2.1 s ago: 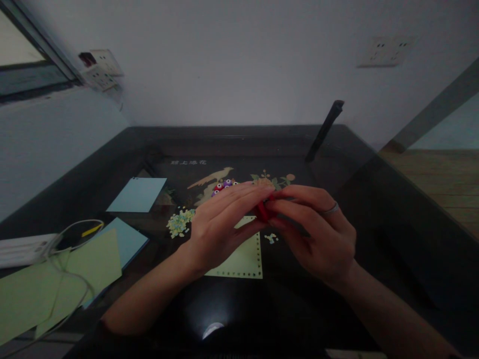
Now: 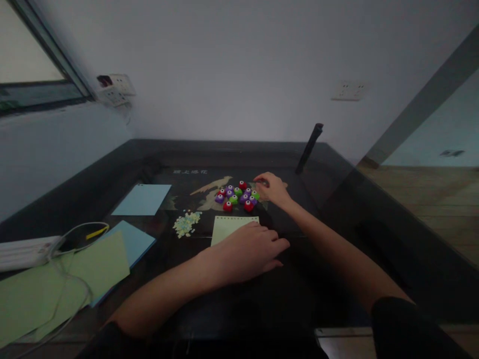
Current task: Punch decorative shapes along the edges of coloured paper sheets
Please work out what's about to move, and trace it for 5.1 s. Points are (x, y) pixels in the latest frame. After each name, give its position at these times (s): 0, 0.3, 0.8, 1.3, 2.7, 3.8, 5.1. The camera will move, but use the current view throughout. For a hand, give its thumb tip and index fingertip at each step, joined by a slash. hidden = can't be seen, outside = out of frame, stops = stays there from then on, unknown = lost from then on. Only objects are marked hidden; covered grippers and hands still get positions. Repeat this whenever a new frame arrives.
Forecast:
left hand: (279, 266)/(285, 250) (290, 288)/(285, 281) (275, 326)/(264, 321) (280, 327)/(265, 319) (277, 324)/(265, 318) (278, 322)/(264, 315) (238, 270)/(247, 267)
right hand: (257, 185)/(254, 183) (278, 233)/(280, 242) (275, 300)/(285, 306) (277, 304)/(284, 308) (274, 300)/(282, 306) (274, 290)/(284, 299) (252, 220)/(250, 216)

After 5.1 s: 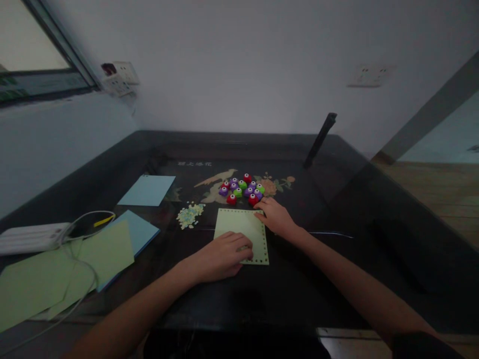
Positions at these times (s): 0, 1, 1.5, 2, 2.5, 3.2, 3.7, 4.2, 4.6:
pale green paper sheet with punched edges: (242, 230) (242, 230) (240, 230) (240, 224) (245, 212) (245, 200) (299, 188) (321, 188) (326, 187)
left hand: (240, 264)/(250, 261) (223, 226)/(220, 215) (223, 227)/(220, 213) (220, 216)/(215, 206) (224, 215)/(219, 221) (221, 208)/(220, 211) (231, 215)/(233, 218) (252, 197)/(253, 193) (258, 194)/(253, 189)
right hand: (256, 213)/(255, 209) (253, 220)/(255, 207) (259, 211)/(255, 211) (258, 207)/(257, 205) (266, 196)/(267, 193) (256, 222)/(247, 213) (292, 210)/(291, 206) (308, 210)/(306, 204) (308, 210)/(306, 207)

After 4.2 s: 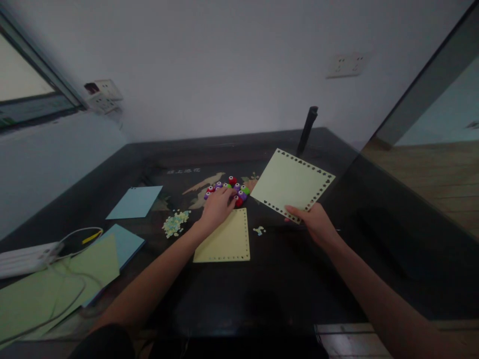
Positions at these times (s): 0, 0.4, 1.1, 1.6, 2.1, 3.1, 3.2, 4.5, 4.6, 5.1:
pale green paper sheet with punched edges: (291, 185) (292, 185) (288, 186) (281, 191) (285, 189) (282, 190) (282, 190) (276, 196) stops
left hand: (234, 200)/(236, 195) (243, 195)/(238, 191) (254, 212)/(250, 208) (253, 218)/(255, 214) (258, 221)/(256, 214) (258, 224)/(255, 220) stops
right hand: (286, 208)/(286, 202) (286, 208)/(286, 204) (284, 210)/(283, 203) (282, 210)/(279, 207) (281, 212)/(281, 205) (279, 214)/(280, 206) (279, 214)/(280, 204) (277, 220)/(277, 212) stops

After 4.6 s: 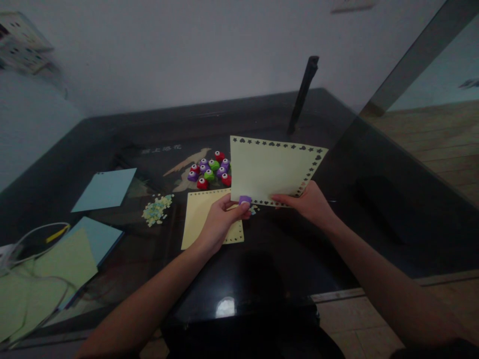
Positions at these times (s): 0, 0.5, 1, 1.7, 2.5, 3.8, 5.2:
pale green paper sheet with punched edges: (271, 171) (272, 171) (272, 171) (272, 171) (273, 170) (274, 170) (289, 182)
purple craft punch: (245, 201) (245, 200) (244, 200) (244, 200) (245, 199) (244, 201) (253, 210)
left hand: (250, 203)/(248, 199) (250, 202)/(248, 198) (250, 203)/(248, 198) (250, 203)/(249, 197) (249, 202)/(249, 197) (250, 203)/(249, 198) (259, 213)/(260, 210)
right hand: (272, 198)/(271, 188) (272, 198)/(271, 187) (272, 198)/(271, 187) (272, 198)/(272, 188) (272, 198)/(271, 187) (272, 199)/(272, 186) (283, 209)/(285, 191)

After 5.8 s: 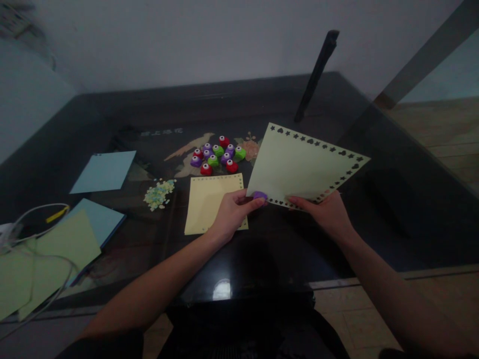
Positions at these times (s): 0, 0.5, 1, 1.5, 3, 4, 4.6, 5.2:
pale green paper sheet with punched edges: (299, 169) (301, 169) (306, 168) (317, 161) (309, 163) (337, 155) (320, 191) (312, 194)
purple craft punch: (259, 196) (261, 200) (262, 200) (256, 198) (256, 198) (261, 199) (261, 199) (277, 146)
left hand: (265, 200)/(265, 197) (268, 206)/(265, 195) (270, 208)/(264, 190) (261, 209)/(258, 184) (256, 204)/(265, 188) (264, 208)/(269, 189) (263, 206)/(268, 188) (281, 154)/(283, 143)
right hand: (289, 198)/(291, 187) (290, 197)/(294, 183) (293, 194)/(295, 184) (298, 191)/(300, 181) (299, 190)/(299, 182) (340, 180)/(338, 172) (337, 203)/(341, 189) (331, 205)/(335, 188)

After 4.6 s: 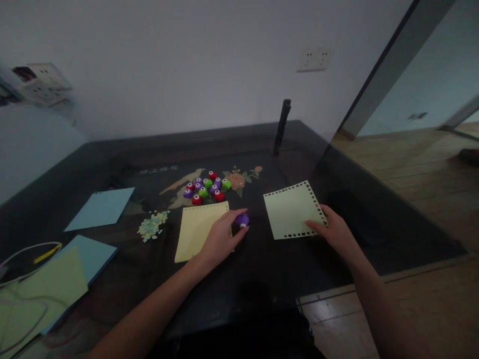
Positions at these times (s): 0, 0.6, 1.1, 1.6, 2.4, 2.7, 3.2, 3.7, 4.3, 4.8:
pale green paper sheet with punched edges: (293, 211) (288, 214) (284, 219) stops
purple craft punch: (242, 221) (254, 177) (260, 175) (261, 172) (268, 174) stops
left hand: (245, 227)/(248, 211) (257, 183)/(258, 174) (265, 175)/(262, 174) (267, 172)/(265, 174) (267, 202)/(273, 198) (271, 236)/(274, 221) (272, 238)/(274, 222) (201, 209)/(207, 206) (196, 220)/(196, 205) (196, 220)/(195, 207)
right hand: (306, 220)/(309, 208) (303, 223)/(305, 208) (303, 223)/(302, 206) (301, 224)/(297, 213) (301, 225)/(296, 216) (300, 225)/(296, 217) (300, 225)/(296, 215) (303, 212)/(299, 207) (223, 215)/(221, 202) (225, 216)/(221, 204)

